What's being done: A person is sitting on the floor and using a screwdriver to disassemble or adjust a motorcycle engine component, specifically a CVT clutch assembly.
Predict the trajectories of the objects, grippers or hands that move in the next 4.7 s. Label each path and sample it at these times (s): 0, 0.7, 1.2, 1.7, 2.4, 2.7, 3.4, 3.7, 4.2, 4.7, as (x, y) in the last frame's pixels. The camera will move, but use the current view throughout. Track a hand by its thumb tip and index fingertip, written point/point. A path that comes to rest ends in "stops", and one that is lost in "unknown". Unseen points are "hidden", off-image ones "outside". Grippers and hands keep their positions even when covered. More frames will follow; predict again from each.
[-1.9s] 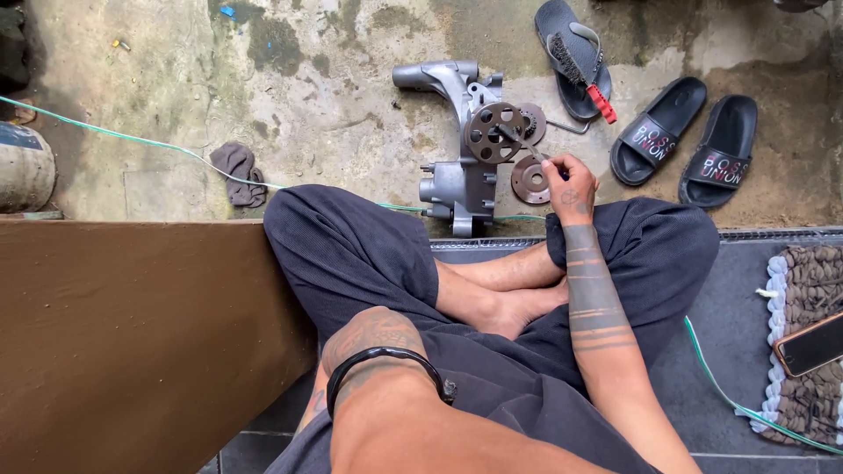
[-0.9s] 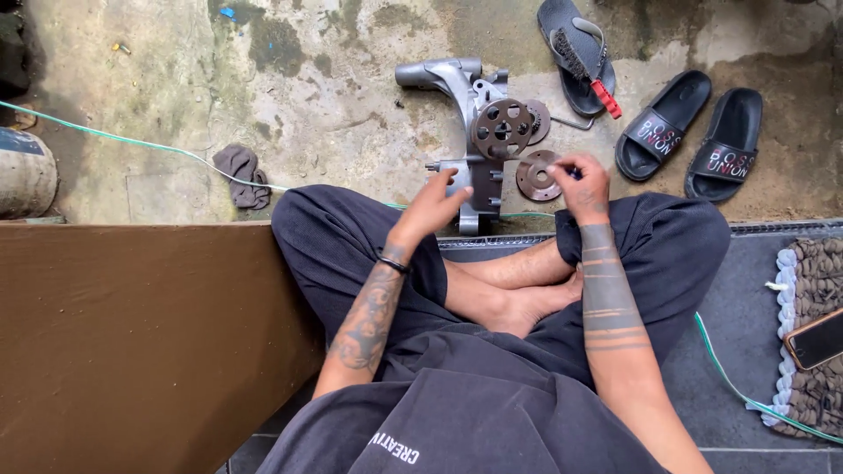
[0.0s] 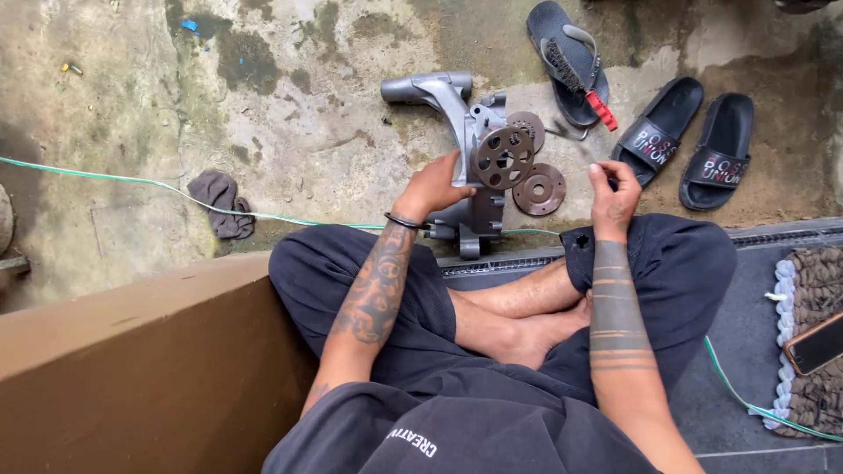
silver engine casing with perforated brown disc: (476, 158) (470, 132) (473, 134) (470, 138) (468, 137) (466, 130) (437, 137) (436, 138) (440, 136) (458, 168)
thin blue-handled tool: (587, 155) (557, 151) (538, 166) (527, 176) (542, 171) (535, 163) (521, 119) (535, 119) (580, 118) (576, 180)
left hand: (476, 191)/(459, 150) (480, 197)/(466, 177) (480, 196)/(465, 181) (480, 196)/(465, 178) (479, 195)/(466, 179) (486, 197)/(467, 175) (494, 182)/(486, 174) (494, 181)/(488, 177) (493, 181)/(481, 186) (491, 181)/(467, 175)
right hand: (592, 165)/(596, 163) (561, 157)/(565, 153) (538, 168)/(543, 166) (533, 176)/(539, 174) (537, 170)/(543, 168) (548, 167)/(553, 164) (517, 123)/(537, 116) (545, 116)/(558, 115) (594, 114)/(603, 116) (584, 200)/(578, 192)

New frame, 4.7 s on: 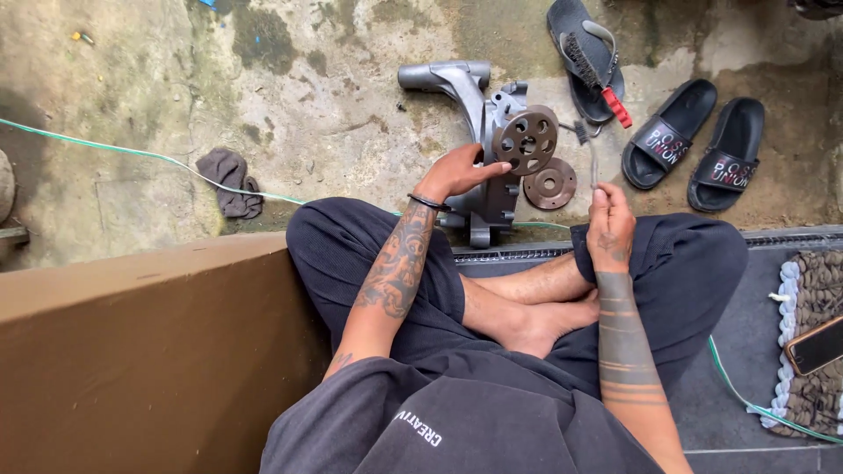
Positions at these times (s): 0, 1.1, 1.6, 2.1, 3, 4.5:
silver engine casing with perforated brown disc: (493, 145) (498, 155) (497, 173) (505, 157) (501, 150) (497, 129)
thin blue-handled tool: (594, 174) (585, 173) (598, 211) (613, 153) (591, 149) (556, 95)
left hand: (513, 168)/(486, 162) (498, 225)/(490, 204) (508, 239)/(507, 221) (500, 188)/(478, 158) (519, 158)/(489, 135) (513, 159)/(505, 161)
right hand: (601, 194)/(595, 186) (592, 193)/(593, 183) (591, 212)/(594, 201) (616, 178)/(611, 173) (621, 146)/(623, 144) (568, 92)/(588, 88)

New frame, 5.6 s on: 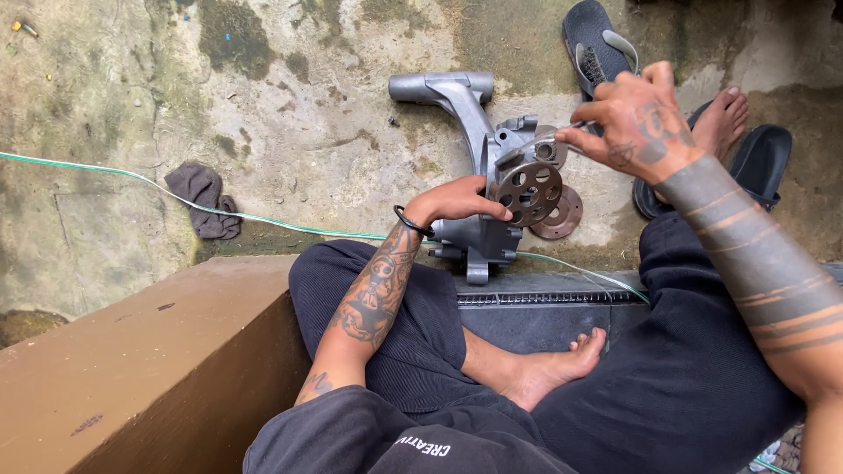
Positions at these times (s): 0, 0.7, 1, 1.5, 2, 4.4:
thin blue-handled tool: (548, 137) (566, 134) (580, 131) (565, 135) (550, 136) (504, 181)
left hand: (511, 215)/(494, 213) (511, 215)/(487, 208) (511, 216)/(482, 206) (511, 215)/(487, 208) (511, 217)/(508, 205) (465, 167)/(469, 170)
right hand: (556, 139)/(581, 126) (579, 137)/(598, 126) (590, 137)/(610, 128) (576, 138)/(596, 125) (555, 141)/(579, 125) (514, 176)/(536, 172)

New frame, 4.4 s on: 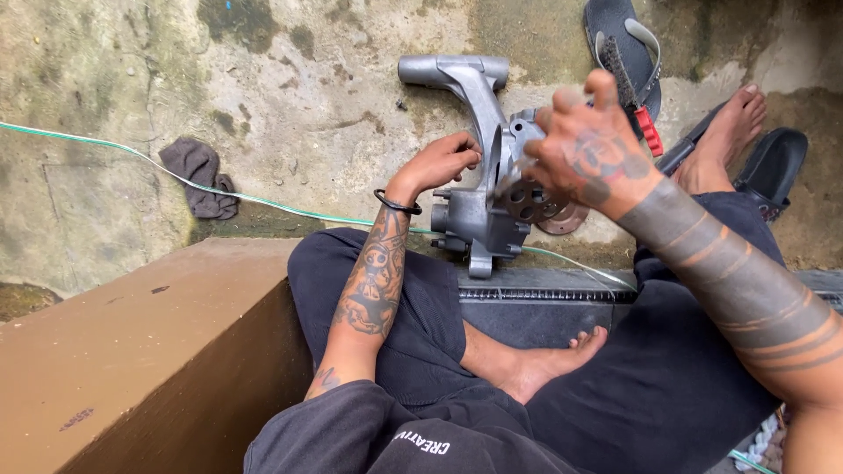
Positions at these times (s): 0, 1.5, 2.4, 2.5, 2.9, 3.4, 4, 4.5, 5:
silver engine casing with perforated brown disc: (495, 163) (498, 164) (506, 179) stops
thin blue-handled tool: (516, 175) (591, 139) (656, 259) (640, 199) (546, 269) (522, 250) (487, 263) (473, 266) (473, 254)
left hand: (476, 157)/(479, 161) (491, 148)/(484, 163) (529, 172)/(508, 173) (521, 170)/(503, 173) (530, 171)/(510, 174) (526, 171)/(506, 174) (531, 173)/(509, 178) (533, 173)/(508, 180) (524, 170)/(502, 176)
right hand: (527, 170)/(550, 167) (611, 144)/(618, 137) (629, 223)/(628, 233) (629, 217)/(625, 222) (547, 268)/(540, 272) (512, 255)/(506, 255) (490, 260)/(481, 257) (477, 261)/(468, 256) (471, 253)/(462, 247)

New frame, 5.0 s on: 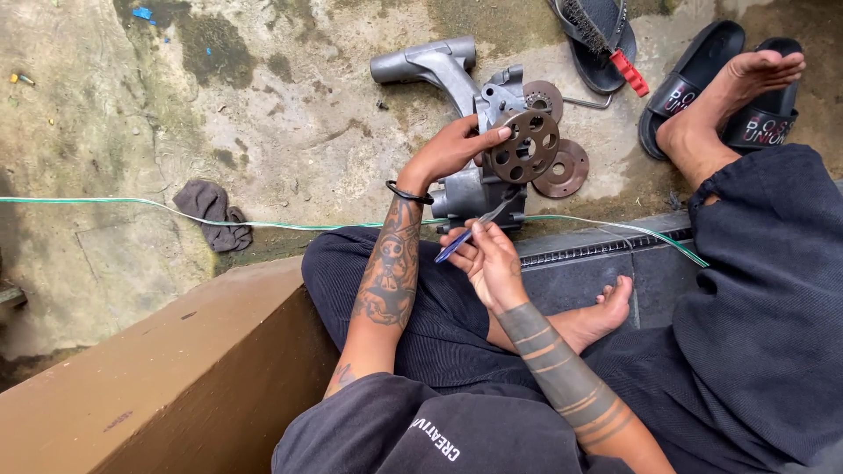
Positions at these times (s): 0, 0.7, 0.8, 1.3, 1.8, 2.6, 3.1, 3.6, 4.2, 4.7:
thin blue-handled tool: (476, 228) (479, 222) (484, 217) (517, 189) (485, 199) (491, 199) (523, 177) (512, 176) (520, 192) (500, 183)
left hand: (503, 130)/(486, 144) (438, 99)/(440, 112) (434, 96)/(438, 110) (432, 92)/(438, 106) (436, 91)/(441, 107) (446, 100)/(446, 113) (449, 105)/(447, 115) (454, 107)/(450, 117) (460, 104)/(456, 124) (461, 111)/(455, 129)
right hand: (474, 227)/(464, 224) (487, 218)/(472, 212) (490, 217)/(474, 210) (524, 193)/(501, 183) (480, 208)/(489, 206) (491, 227)/(501, 223) (515, 203)/(519, 196) (507, 201)/(507, 194) (513, 217)/(513, 212) (503, 201)/(501, 195)

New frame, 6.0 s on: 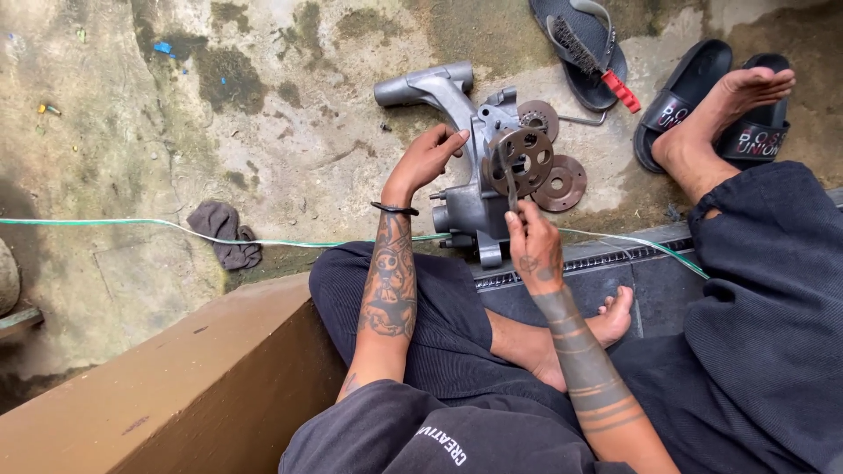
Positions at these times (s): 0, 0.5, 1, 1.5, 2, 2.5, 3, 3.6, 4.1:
thin blue-handled tool: (511, 191) (519, 193) (517, 195) (510, 200) (517, 203) (507, 221) (525, 209) (530, 226) (525, 238)
left hand: (468, 135)/(459, 149) (469, 135)/(461, 148) (469, 137)/(462, 146) (470, 137)/(463, 144) (478, 141)/(471, 149) (507, 148)/(489, 156) (502, 152)/(482, 162) (496, 151)/(475, 164) (494, 148)/(470, 160)
right hand: (512, 216)/(511, 211) (518, 215)/(516, 212) (518, 216)/(518, 210) (514, 218)/(512, 212) (518, 223)/(518, 217) (512, 237)/(510, 228) (526, 229)/(527, 222) (531, 245)/(532, 236) (523, 262)/(526, 255)

